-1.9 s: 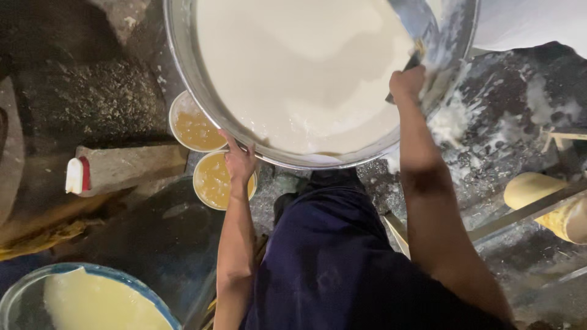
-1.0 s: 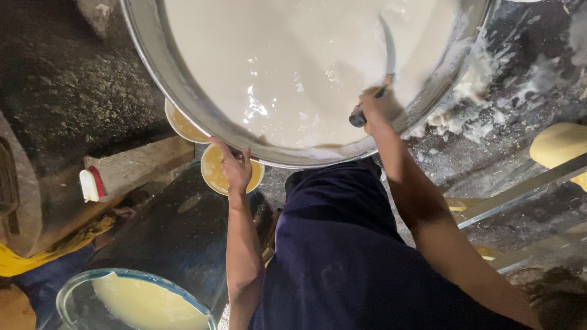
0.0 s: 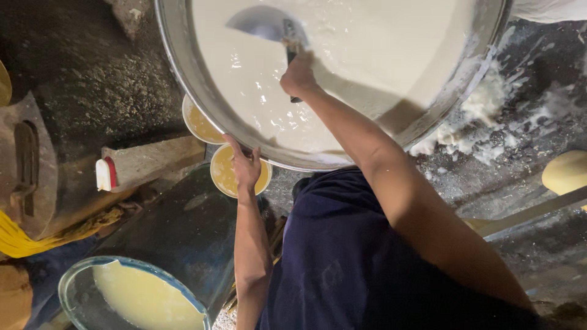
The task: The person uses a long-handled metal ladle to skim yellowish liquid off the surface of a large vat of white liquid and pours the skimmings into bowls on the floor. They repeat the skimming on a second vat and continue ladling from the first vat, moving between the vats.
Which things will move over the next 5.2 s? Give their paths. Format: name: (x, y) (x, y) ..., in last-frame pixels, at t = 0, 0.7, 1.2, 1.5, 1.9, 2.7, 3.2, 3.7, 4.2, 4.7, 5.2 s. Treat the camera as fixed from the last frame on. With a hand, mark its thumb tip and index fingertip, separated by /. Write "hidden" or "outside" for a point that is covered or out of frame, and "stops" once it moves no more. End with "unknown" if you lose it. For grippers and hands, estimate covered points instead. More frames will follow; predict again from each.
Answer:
wide metal ladle with handle: (271, 26) (274, 48) (342, 75) (392, 86) (453, 90) outside outside (16, 205) (97, 242) (175, 277) (142, 282)
left hand: (258, 148)/(221, 133) (252, 124)/(206, 105) (256, 120)/(210, 108) (260, 118)/(217, 104) (266, 118)/(224, 104) (265, 118)/(229, 103) (262, 219)/(266, 227) (237, 285)/(242, 286) (208, 310)/(216, 320) (211, 314)/(217, 323) (216, 310)/(225, 315)
right hand: (282, 67)/(303, 35) (313, 91)/(316, 69) (384, 111)/(384, 99) (441, 118)/(443, 106) (537, 141)/(547, 119) outside (252, 70)/(248, 65) (124, 208)/(123, 204) (145, 226)/(142, 221) (195, 268)/(195, 262) (179, 280)/(180, 273)

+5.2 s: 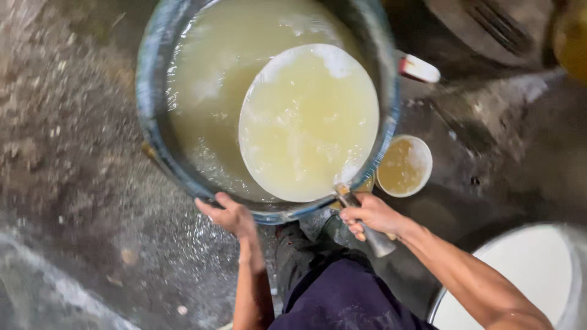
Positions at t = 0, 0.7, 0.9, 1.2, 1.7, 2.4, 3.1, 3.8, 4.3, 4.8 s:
wide metal ladle with handle: (309, 125) (503, 264) (512, 283) (508, 280) (494, 282) outside (490, 101) (280, 110) (280, 119) (434, 163)
left hand: (220, 195)/(198, 198) (309, 204)/(294, 198) (375, 236)/(369, 219) (433, 262)/(443, 237) (421, 255)/(432, 229) (414, 247)/(417, 227) (277, 191)/(260, 179) (256, 192)/(244, 182) (248, 192)/(233, 179) (240, 174)/(220, 166)
right hand: (342, 215)/(350, 216) (471, 314)/(475, 326) (468, 310)/(468, 317) (463, 293)/(461, 297) (458, 300)/(457, 301) outside (421, 182)/(420, 177) (310, 165)/(312, 163) (314, 192)/(317, 191) (414, 242)/(412, 242)

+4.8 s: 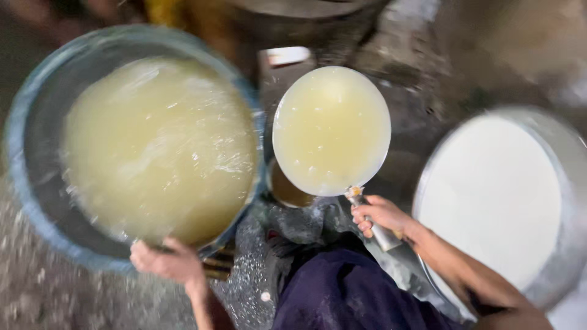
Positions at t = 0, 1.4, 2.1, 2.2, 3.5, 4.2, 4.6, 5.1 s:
wide metal ladle with handle: (332, 132) (472, 186) outside outside (191, 139) (175, 169) (303, 138) (460, 171)
left hand: (165, 237)/(139, 241) (383, 210)/(384, 190) (391, 206)/(391, 189) (382, 207)/(380, 192) (188, 245)/(174, 240) (180, 252)/(155, 251) (165, 245)/(134, 250) (310, 206)/(294, 193)
right hand: (354, 211)/(355, 211) (450, 227)/(448, 228) (545, 282)/(548, 284) outside (229, 176)/(231, 176) (237, 214)/(241, 212) (337, 212)/(337, 211) (455, 230)/(458, 238)

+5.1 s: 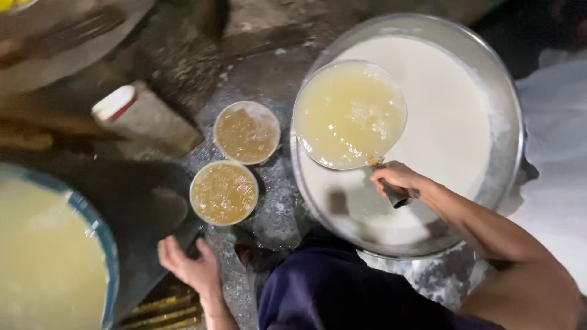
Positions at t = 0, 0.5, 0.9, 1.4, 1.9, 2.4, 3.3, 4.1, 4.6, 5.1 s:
wide metal ladle with handle: (350, 116) (383, 111) (391, 112) (467, 136) (544, 136) (360, 95) (378, 182) (447, 232) (458, 186) (454, 204)
left hand: (196, 238)/(167, 235) (287, 192)/(273, 169) (277, 197)/(266, 172) (289, 192)/(274, 163) (284, 193)/(272, 177) (221, 282)/(215, 284) (237, 238)/(231, 238) (268, 206)/(260, 185) (302, 217)/(302, 184) (298, 224)/(297, 190)
right hand: (373, 177)/(379, 184) (367, 163)/(368, 168) (373, 161)/(374, 163) (437, 185)/(434, 195) (474, 192)/(517, 186) (373, 152)/(388, 136) (395, 228)/(394, 223) (476, 279)/(478, 271) (516, 253)/(514, 251) unknown

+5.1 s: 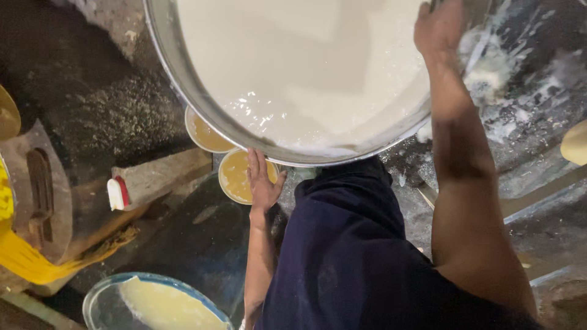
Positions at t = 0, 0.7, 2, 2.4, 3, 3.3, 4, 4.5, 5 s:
wide metal ladle with handle: (422, 11) (449, 31) (332, 18) (278, 35) (260, 81) (284, 95) (362, 100) (415, 90) (510, 53)
left hand: (285, 173)/(257, 149) (280, 173)/(255, 149) (277, 166)/(253, 144) (277, 162)/(253, 142) (279, 158)/(254, 139) (281, 158)/(255, 138) (285, 157)/(256, 134) stops

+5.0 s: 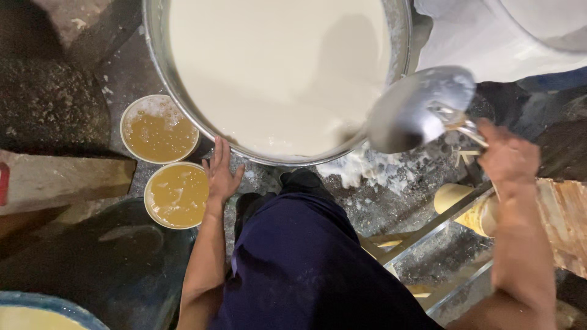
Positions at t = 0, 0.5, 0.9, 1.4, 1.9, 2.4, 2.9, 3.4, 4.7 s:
wide metal ladle with handle: (422, 109) (471, 94) (380, 34) (377, 50) (372, 81) (353, 90) (318, 66) (271, 48) (281, 122)
left hand: (243, 168)/(223, 139) (241, 169)/(221, 140) (233, 155)/(195, 138) (235, 155)/(201, 140) (232, 161)/(202, 142) (230, 162)/(200, 144) (231, 160)/(200, 144) (234, 159)/(204, 147) (239, 153)/(213, 140)
right hand: (487, 144)/(483, 132) (518, 148)/(530, 143) (408, 91)/(419, 83) (366, 95)/(378, 96) (348, 115)/(350, 119) (331, 127)/(333, 130) (307, 109)/(311, 114) (279, 93)/(289, 90) (315, 152)/(314, 146)

